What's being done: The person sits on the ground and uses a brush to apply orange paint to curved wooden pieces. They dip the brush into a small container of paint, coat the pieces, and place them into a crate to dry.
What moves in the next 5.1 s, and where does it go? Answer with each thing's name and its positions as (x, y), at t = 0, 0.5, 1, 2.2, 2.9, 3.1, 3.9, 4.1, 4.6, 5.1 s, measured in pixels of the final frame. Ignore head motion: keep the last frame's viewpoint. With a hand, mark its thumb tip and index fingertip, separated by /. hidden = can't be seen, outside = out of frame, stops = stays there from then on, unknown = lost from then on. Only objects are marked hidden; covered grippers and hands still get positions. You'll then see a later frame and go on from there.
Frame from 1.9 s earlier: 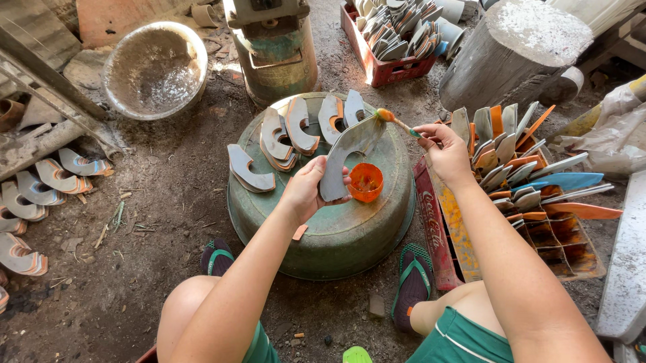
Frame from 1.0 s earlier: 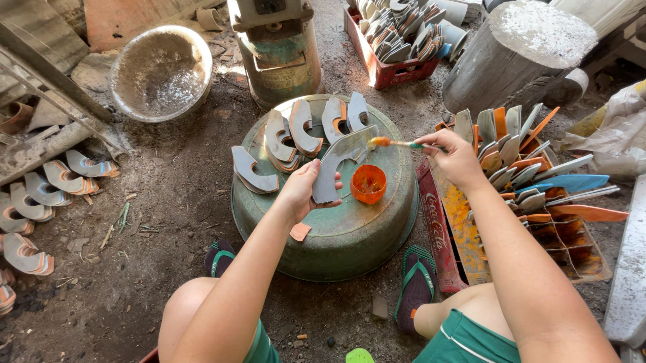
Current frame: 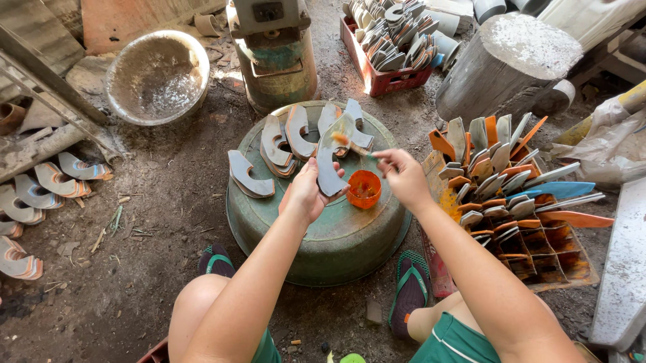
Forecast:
paint-stained toothbrush: (361, 150) (375, 142) (373, 144) (346, 177) (354, 167) (355, 159) (360, 162) (381, 141) (386, 138) (392, 134)
grey curved flat piece: (328, 146) (328, 142) (323, 143) (328, 149) (331, 151) (333, 151) (333, 149) (330, 150) (326, 151) (350, 138)
left hand: (310, 160)/(326, 156) (308, 156)/(326, 154) (305, 156)/(322, 154) (306, 158)/(322, 159) (308, 161)/(321, 159) (310, 160)/(324, 160) (309, 159)/(326, 160) (307, 159)/(322, 160) (305, 155)/(324, 161) (355, 176)/(342, 157)
right hand: (380, 166)/(376, 156) (391, 157)/(389, 151) (390, 159)/(387, 151) (377, 176)/(366, 172) (387, 168)/(376, 165) (379, 170)/(371, 163) (386, 169)/(382, 162) (398, 160)/(395, 151) (401, 157)/(399, 150) (360, 164)/(360, 162)

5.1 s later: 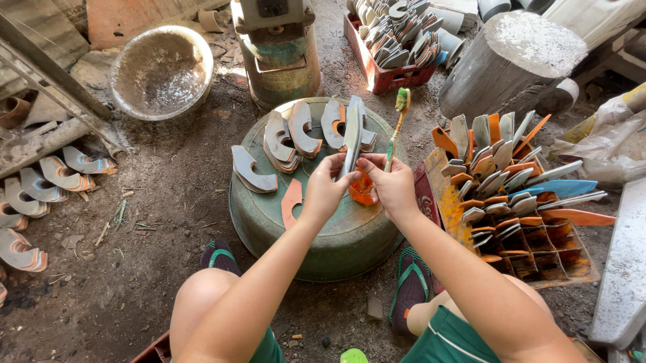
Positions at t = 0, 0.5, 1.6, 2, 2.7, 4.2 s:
paint-stained toothbrush: (396, 132) (387, 130) (375, 130) (392, 138) (373, 182) (418, 141)
grey curved flat piece: (353, 136) (354, 132) (373, 172) (339, 158) (328, 147) (324, 131)
left hand: (358, 174)/(345, 155) (359, 180)/(345, 154) (339, 175)/(349, 154) (318, 181)/(315, 157) (320, 180)/(305, 157) (318, 168)/(301, 151)
right hand: (363, 163)/(363, 160) (356, 160)/(357, 156) (373, 166)/(369, 159) (398, 156)/(405, 157) (387, 184)/(386, 183) (442, 159)/(437, 157)

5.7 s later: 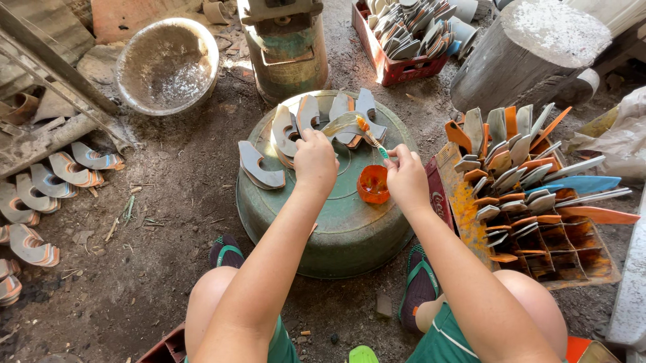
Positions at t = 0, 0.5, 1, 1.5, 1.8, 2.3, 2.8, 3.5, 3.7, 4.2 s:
paint-stained toothbrush: (376, 143) (357, 152) (389, 138) (387, 141) (364, 146) (350, 156) (396, 139) (363, 147) (372, 145) (363, 144)
grey curved flat piece: (337, 125) (343, 128) (343, 127) (341, 126) (353, 126) (342, 129) (341, 126) (332, 119) (333, 119) (336, 125)
left hand: (333, 162)/(313, 137) (333, 164)/(315, 138) (336, 166)/(319, 141) (336, 165)/(318, 141) (342, 167)/(326, 135) (334, 167)/(316, 143) (332, 166)/(314, 140) (329, 160)/(306, 138) (329, 160)/(307, 139) (330, 162)/(311, 139)
right hand: (387, 160)/(391, 156) (376, 166)/(377, 163) (401, 154)/(402, 151) (401, 155)/(403, 152) (378, 162)/(379, 157) (366, 174)/(367, 167) (401, 157)/(405, 152) (377, 166)/(380, 159) stops

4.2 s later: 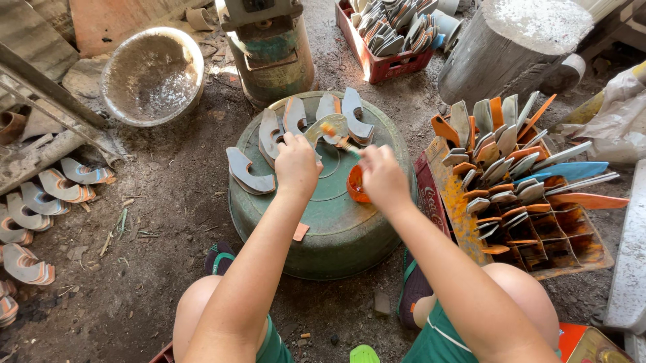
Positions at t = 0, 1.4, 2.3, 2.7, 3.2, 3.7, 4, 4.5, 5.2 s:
paint-stained toothbrush: (346, 144) (372, 120) (362, 154) (355, 168) (354, 164) (365, 142) (375, 140) (363, 155) (362, 161)
grey curved flat piece: (320, 127) (298, 148) (327, 183) (321, 183) (327, 187) (338, 191) (335, 187) (325, 181) (335, 189)
left hand: (316, 164)/(296, 142) (287, 145)/(301, 157) (303, 186)/(329, 188) (296, 184)/(325, 189) (301, 190)/(330, 195) (311, 194)/(336, 199) (305, 189)/(333, 194) (296, 184)/(329, 189) (309, 190)/(335, 196)
right hand: (363, 160)/(365, 154) (394, 134)/(390, 124) (389, 150)/(377, 147) (388, 163)/(372, 160) (386, 158)/(371, 155) (400, 141)/(382, 135) (408, 139)/(390, 134) (391, 150)/(377, 147) (391, 154)/(378, 152)

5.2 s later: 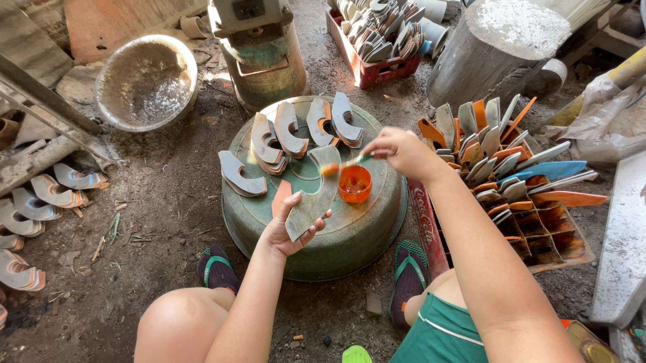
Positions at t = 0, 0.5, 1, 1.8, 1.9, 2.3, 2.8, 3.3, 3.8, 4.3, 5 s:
paint-stained toothbrush: (350, 163) (337, 178) (328, 147) (328, 142) (337, 140) (303, 162) (320, 144) (342, 145) (357, 186) (368, 185) (368, 185)
grey curved flat piece: (324, 191) (307, 176) (291, 149) (294, 130) (293, 128) (298, 129) (296, 133) (296, 129) (295, 138) (337, 141) (563, 213)
left hand: (298, 192)/(324, 198) (284, 181)/(310, 186) (287, 185)/(272, 154) (296, 170)/(273, 139) (295, 170)/(271, 139) (300, 173)/(276, 143) (297, 175)/(273, 140) (295, 171)/(268, 141) (286, 177)/(262, 132) (315, 169)/(309, 120) (536, 198)/(590, 180)
right hand: (378, 156)/(365, 154) (366, 178)/(351, 175) (345, 162)/(342, 153) (341, 159)/(342, 152) (348, 157)/(350, 152) (318, 180)/(319, 170) (334, 164)/(336, 156) (352, 162)/(353, 156) (365, 190)/(375, 181) (393, 138)/(400, 123) (578, 222)/(586, 215)

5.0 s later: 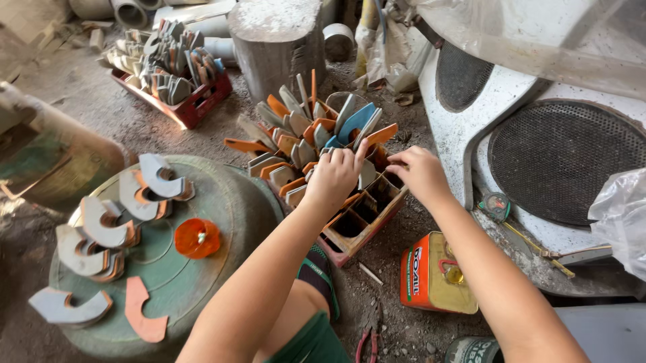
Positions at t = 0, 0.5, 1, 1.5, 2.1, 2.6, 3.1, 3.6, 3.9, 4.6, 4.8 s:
left hand: (344, 171)/(363, 138) (365, 170)/(389, 148) (369, 168)/(409, 169) (354, 178)/(350, 169) (365, 176)/(358, 174) (354, 188)/(349, 187) (352, 184)/(354, 183) (352, 180)/(353, 180) (355, 183)/(356, 182) (359, 175)/(359, 175) (341, 153)/(338, 128)
right hand: (387, 170)/(391, 161) (380, 171)/(383, 163) (377, 167)/(376, 165) (378, 167)/(375, 164) (380, 171)/(375, 166) (374, 177)/(372, 172) (375, 176)/(373, 172) (374, 177)/(371, 170) (376, 178)/(373, 165) (376, 164)/(374, 159) (366, 159)/(365, 152)

